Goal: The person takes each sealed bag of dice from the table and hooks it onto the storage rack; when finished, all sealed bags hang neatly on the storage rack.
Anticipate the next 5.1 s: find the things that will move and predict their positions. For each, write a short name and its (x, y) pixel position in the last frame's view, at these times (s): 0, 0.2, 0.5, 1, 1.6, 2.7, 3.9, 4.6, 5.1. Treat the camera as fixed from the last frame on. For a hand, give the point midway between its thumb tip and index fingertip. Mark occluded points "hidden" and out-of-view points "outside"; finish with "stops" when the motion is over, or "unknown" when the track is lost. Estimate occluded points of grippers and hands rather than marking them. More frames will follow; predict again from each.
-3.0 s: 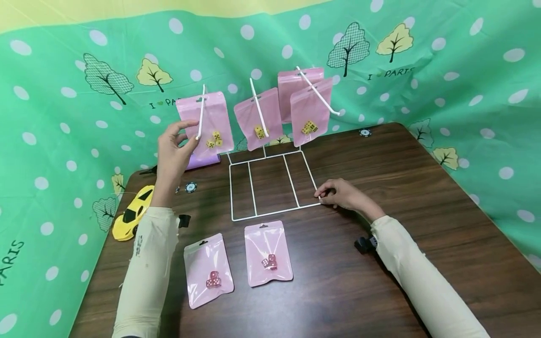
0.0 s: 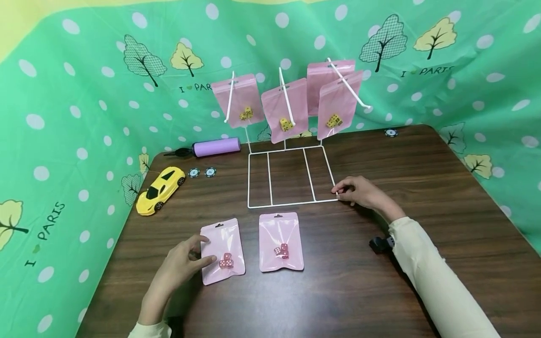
pink sealed bag with red dice: (222, 251) (223, 250) (225, 252) (226, 255) (224, 247) (225, 189) (230, 139) (232, 122) (236, 117)
left hand: (219, 252) (221, 254) (223, 257) (222, 263) (220, 255) (217, 203) (227, 152) (234, 133) (230, 140)

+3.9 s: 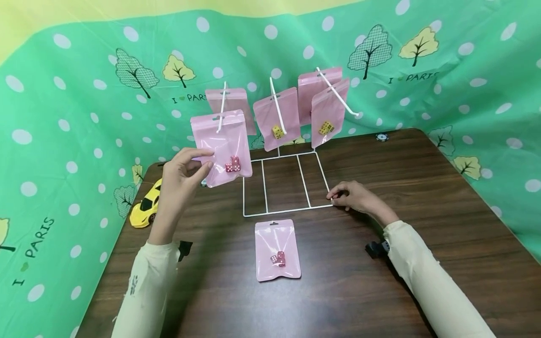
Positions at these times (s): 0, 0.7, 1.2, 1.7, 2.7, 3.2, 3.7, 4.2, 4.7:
pink sealed bag with red dice: (222, 147) (224, 130) (229, 125) stops
left hand: (219, 159) (226, 141) (222, 147) (222, 169) (248, 224) (259, 239) (264, 244) (270, 247) (276, 249)

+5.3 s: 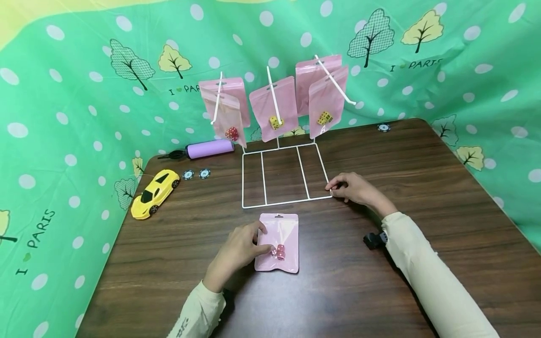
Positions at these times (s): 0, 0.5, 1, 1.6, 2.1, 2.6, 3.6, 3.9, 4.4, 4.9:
pink sealed bag with red dice: (277, 242) (280, 247) (280, 245) (274, 230) (264, 212) (272, 185) (279, 156) (278, 148) (274, 125) (272, 118)
left hand: (276, 244) (277, 248) (274, 249) (270, 234) (260, 215) (264, 195) (273, 167) (271, 156) (269, 133) (269, 132)

